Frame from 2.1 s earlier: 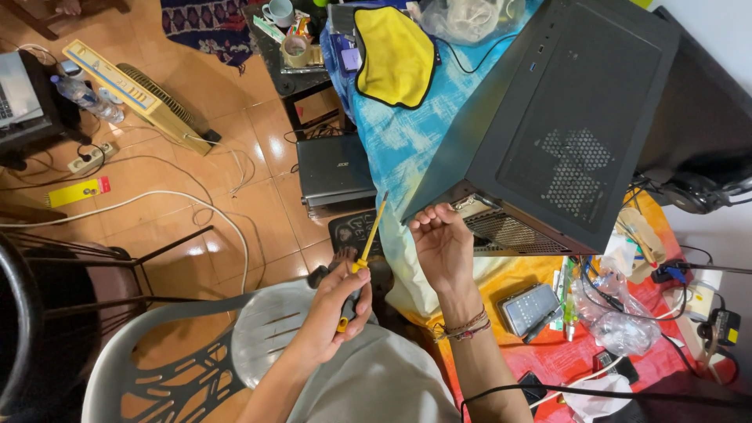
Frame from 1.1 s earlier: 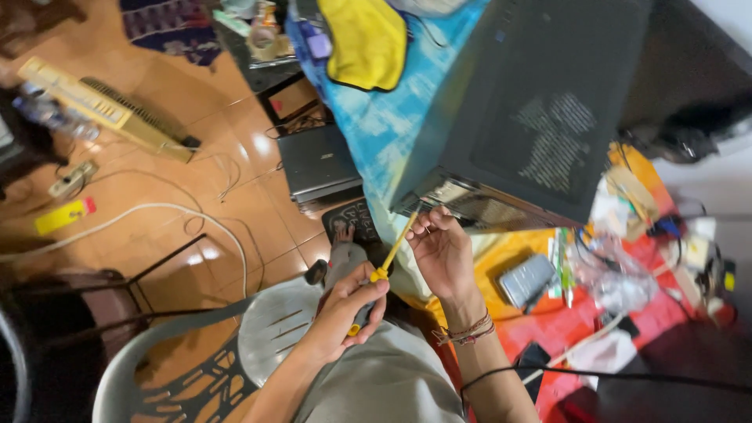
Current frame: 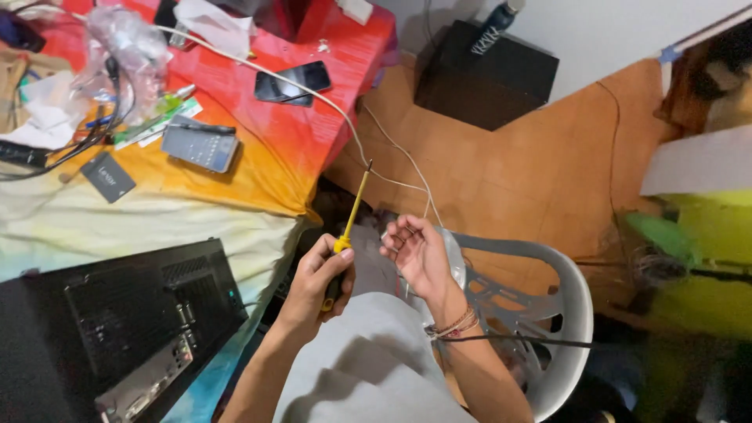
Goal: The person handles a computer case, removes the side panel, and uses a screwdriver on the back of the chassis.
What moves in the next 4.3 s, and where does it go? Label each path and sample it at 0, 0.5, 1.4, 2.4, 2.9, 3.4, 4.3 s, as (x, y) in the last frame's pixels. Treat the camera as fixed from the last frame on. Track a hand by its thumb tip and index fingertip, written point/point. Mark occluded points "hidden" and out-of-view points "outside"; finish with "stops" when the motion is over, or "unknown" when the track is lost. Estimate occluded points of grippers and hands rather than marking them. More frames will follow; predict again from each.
yellow and black screwdriver: (342, 246) (416, 184) (439, 105) (335, 277) (330, 281) (422, 195) (465, 70)
grey plastic chair: (493, 300) (493, 300) (493, 300) (465, 293) (465, 295) (464, 292) (440, 268)
left hand: (352, 247)/(349, 260) (422, 190)/(408, 203) (444, 107)/(437, 119) (342, 281)/(325, 294) (335, 285)/(319, 300) (428, 198)/(418, 209) (464, 63)/(456, 87)
right hand: (411, 218)/(401, 223) (456, 193)/(449, 197) (501, 168)/(497, 168) (541, 329)/(580, 338) (559, 335)/(587, 339) (548, 261)/(565, 265) (510, 70)/(492, 78)

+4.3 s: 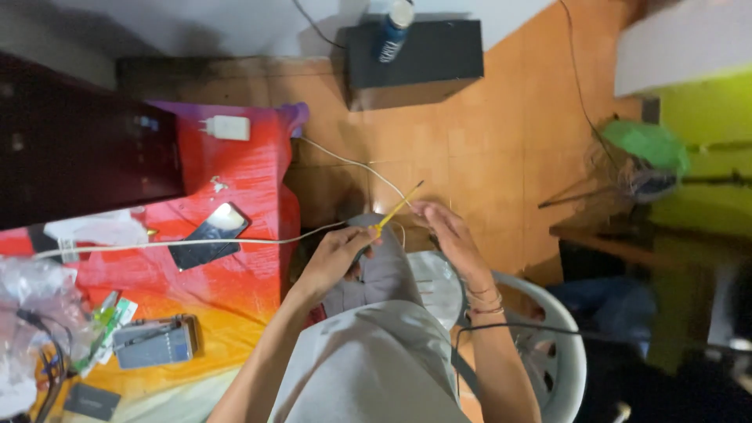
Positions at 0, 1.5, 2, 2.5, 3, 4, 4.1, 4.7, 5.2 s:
yellow and black screwdriver: (377, 229) (355, 149) (413, 77) (383, 96) (290, 92) (258, 107) (260, 106) (262, 95) (280, 86)
left hand: (373, 230)/(376, 246) (372, 157)/(371, 161) (423, 80)/(421, 86) (392, 98)/(396, 98) (295, 86)/(291, 97) (266, 108)/(252, 102) (268, 108)/(250, 101) (269, 96)/(256, 91) (286, 90)/(280, 80)
right hand: (426, 205)/(411, 202) (337, 82)/(340, 104) (388, 26)/(385, 43) (354, 51)/(352, 61) (280, 74)/(284, 89) (239, 96)/(226, 94) (244, 95)/(227, 97) (256, 96)/(251, 99) (270, 100)/(264, 103)

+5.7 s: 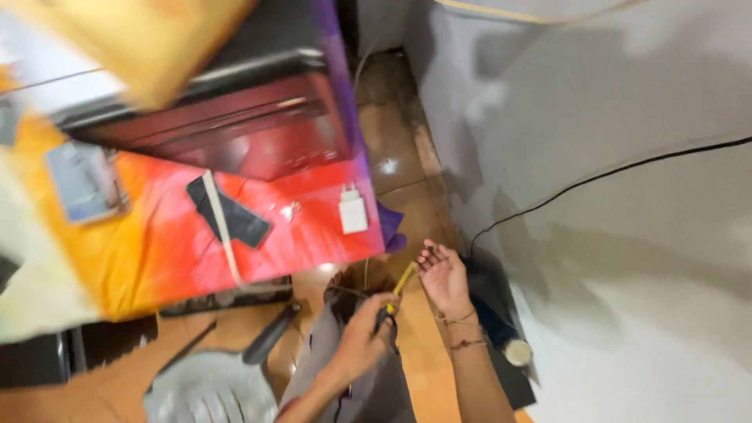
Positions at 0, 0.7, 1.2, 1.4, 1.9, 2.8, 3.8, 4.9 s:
yellow and black screwdriver: (390, 305) (206, 363) outside outside outside outside (12, 368) outside
left hand: (386, 323)/(397, 302) (217, 369)/(212, 349) outside outside outside/(9, 185) outside (6, 369)/(21, 366) outside
right hand: (439, 249)/(428, 245) (258, 289)/(251, 272) (50, 187)/(66, 183) (48, 154)/(66, 151) (154, 120)/(160, 122) outside outside outside

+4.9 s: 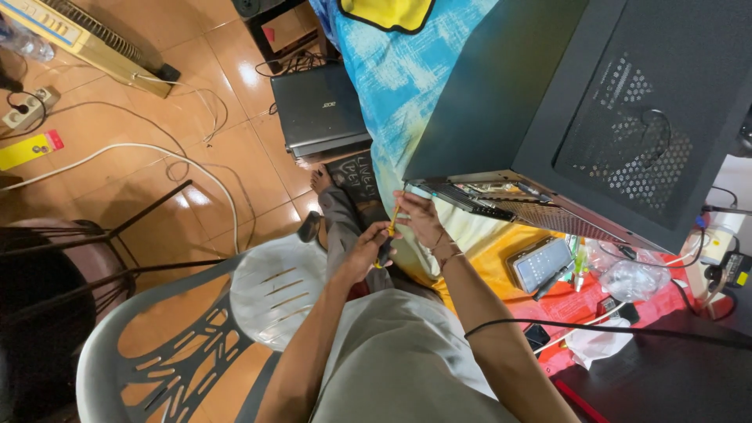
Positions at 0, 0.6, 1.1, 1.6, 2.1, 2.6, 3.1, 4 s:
yellow and black screwdriver: (390, 231) (384, 228) (384, 229) (384, 231) (374, 241) stops
left hand: (386, 231)/(393, 226) (386, 239)/(380, 232) (389, 243)/(387, 236) (384, 242)/(387, 238) (384, 250)/(378, 252) (383, 246)/(379, 248) (384, 251)/(380, 251) (380, 252)/(376, 251)
right hand: (396, 196)/(395, 192) (409, 187)/(405, 184) (407, 185)/(402, 182) (405, 183)/(400, 182) (403, 182)/(405, 190) (398, 182)/(403, 188) (403, 183)/(401, 181) (405, 183)/(400, 181)

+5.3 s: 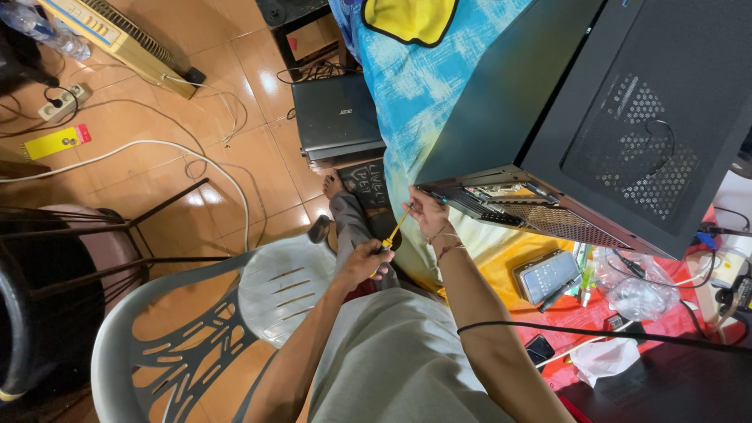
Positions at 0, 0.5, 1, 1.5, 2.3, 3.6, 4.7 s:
yellow and black screwdriver: (387, 243) (386, 242) (385, 244) (386, 243) (496, 265) (532, 275) (531, 270)
left hand: (394, 255)/(390, 254) (393, 253)/(389, 254) (390, 254)/(387, 254) (394, 254)/(388, 253) (499, 285)/(489, 275) (563, 278)/(544, 281) (518, 280)/(511, 279)
right hand: (410, 188)/(412, 191) (414, 187)/(412, 189) (411, 186)/(410, 189) (412, 193)/(411, 198) (541, 250)/(537, 246) (552, 245)/(555, 245) (526, 220)/(524, 216)

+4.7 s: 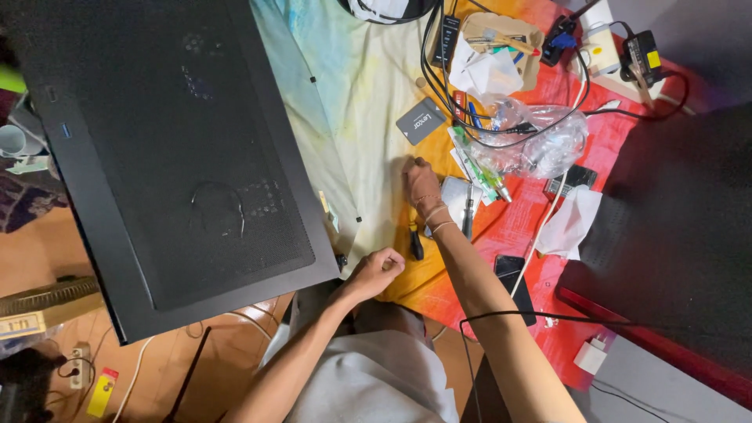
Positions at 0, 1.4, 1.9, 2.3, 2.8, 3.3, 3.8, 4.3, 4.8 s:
black case side panel: hidden hidden hidden hidden hidden hidden hidden (197, 154) (193, 135)
left hand: (404, 267)/(405, 264) (488, 295)/(484, 294) (465, 334)/(467, 332) (472, 338)/(473, 335) (496, 349)/(489, 307) (464, 276)/(464, 287) (415, 271)/(414, 268) (228, 293)/(193, 272) (232, 283)/(195, 246)
right hand: (409, 174)/(406, 171) (489, 295)/(483, 290) (503, 253)/(504, 247) (505, 245)/(504, 244) (507, 243)/(507, 239) (516, 225)/(515, 221) (424, 258)/(415, 258) (276, 285)/(275, 282) (258, 286)/(254, 282)

